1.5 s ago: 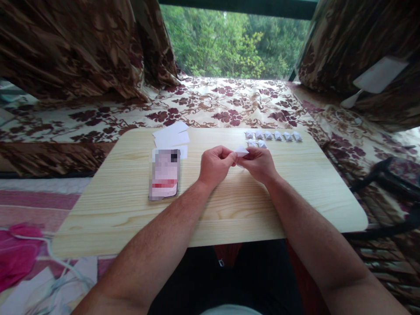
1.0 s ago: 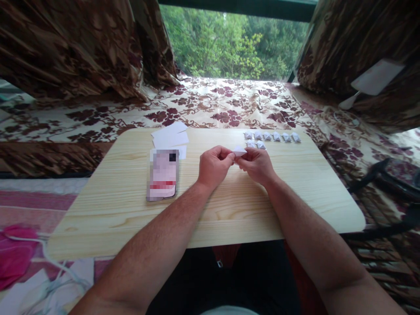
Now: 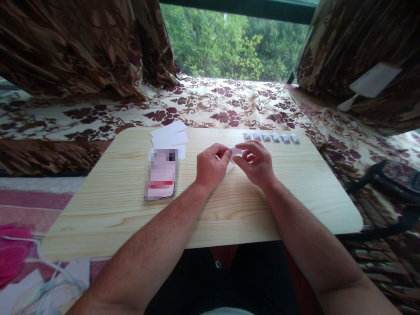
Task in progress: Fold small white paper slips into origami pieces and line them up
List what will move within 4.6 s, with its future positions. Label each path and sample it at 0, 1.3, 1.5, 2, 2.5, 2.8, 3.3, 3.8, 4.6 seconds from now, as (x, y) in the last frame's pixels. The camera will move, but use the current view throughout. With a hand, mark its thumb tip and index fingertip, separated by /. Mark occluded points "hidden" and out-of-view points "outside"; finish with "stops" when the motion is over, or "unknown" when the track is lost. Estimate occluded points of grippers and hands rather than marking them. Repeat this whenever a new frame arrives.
small folded white paper slip: (236, 154) (235, 155) (235, 155) (235, 155) (232, 160) (232, 161) (232, 163) stops
right hand: (235, 157)/(236, 148) (239, 156)/(236, 157) (239, 156)/(236, 156) (237, 155)/(235, 156) (237, 153)/(239, 155) (238, 152)/(240, 154) (235, 154)/(241, 150) (235, 154)/(237, 155) (234, 156)/(237, 159)

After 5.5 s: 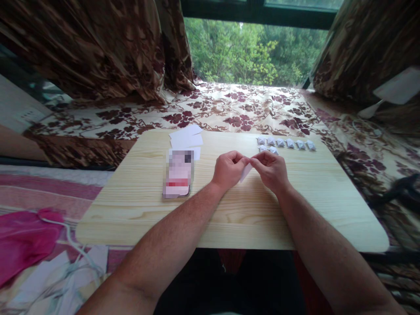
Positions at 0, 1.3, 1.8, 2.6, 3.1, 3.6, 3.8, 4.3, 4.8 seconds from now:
small folded white paper slip: (247, 170) (243, 162) (242, 158) (243, 158) (248, 161) (248, 162) (249, 162) (246, 158) (246, 157)
left hand: (249, 158)/(245, 165) (241, 154)/(237, 152) (239, 153)/(233, 151) (240, 153)/(235, 151) (244, 161)/(245, 153) (245, 157)/(242, 155) (248, 161)/(246, 158) (243, 157)/(243, 159) (244, 157)/(244, 160)
right hand: (250, 160)/(251, 162) (250, 160)/(253, 150) (243, 168)/(245, 155) (243, 165)/(244, 154) (254, 155)/(251, 160) (251, 156)/(251, 161) (252, 157)/(251, 161) (248, 160)/(252, 159) (250, 159)/(254, 156)

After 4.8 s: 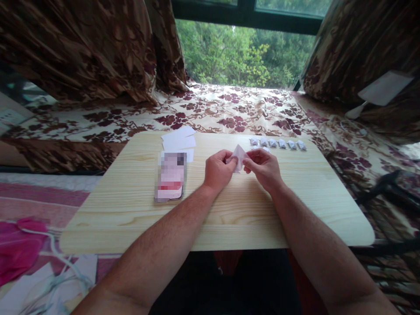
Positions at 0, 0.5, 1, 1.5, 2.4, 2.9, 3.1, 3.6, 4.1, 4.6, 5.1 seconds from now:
right hand: (243, 160)/(247, 157) (251, 157)/(253, 154) (248, 159)/(249, 155) (245, 157)/(247, 160) (243, 163)/(246, 166) (242, 163)/(247, 167) (242, 164)/(247, 169) (240, 163)/(244, 168) (240, 162)/(245, 161) (241, 162)/(241, 160) (245, 163)/(242, 162)

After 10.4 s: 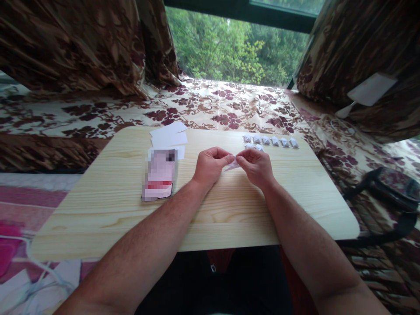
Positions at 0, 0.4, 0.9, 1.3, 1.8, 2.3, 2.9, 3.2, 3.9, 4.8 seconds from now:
right hand: (236, 157)/(236, 160) (236, 158)/(237, 160) (237, 158)/(237, 159) (237, 158)/(237, 159) (236, 158)/(237, 160) (237, 160)/(237, 161) (237, 155)/(237, 160) (233, 160)/(237, 166) (234, 160)/(237, 168) (237, 157)/(239, 153)

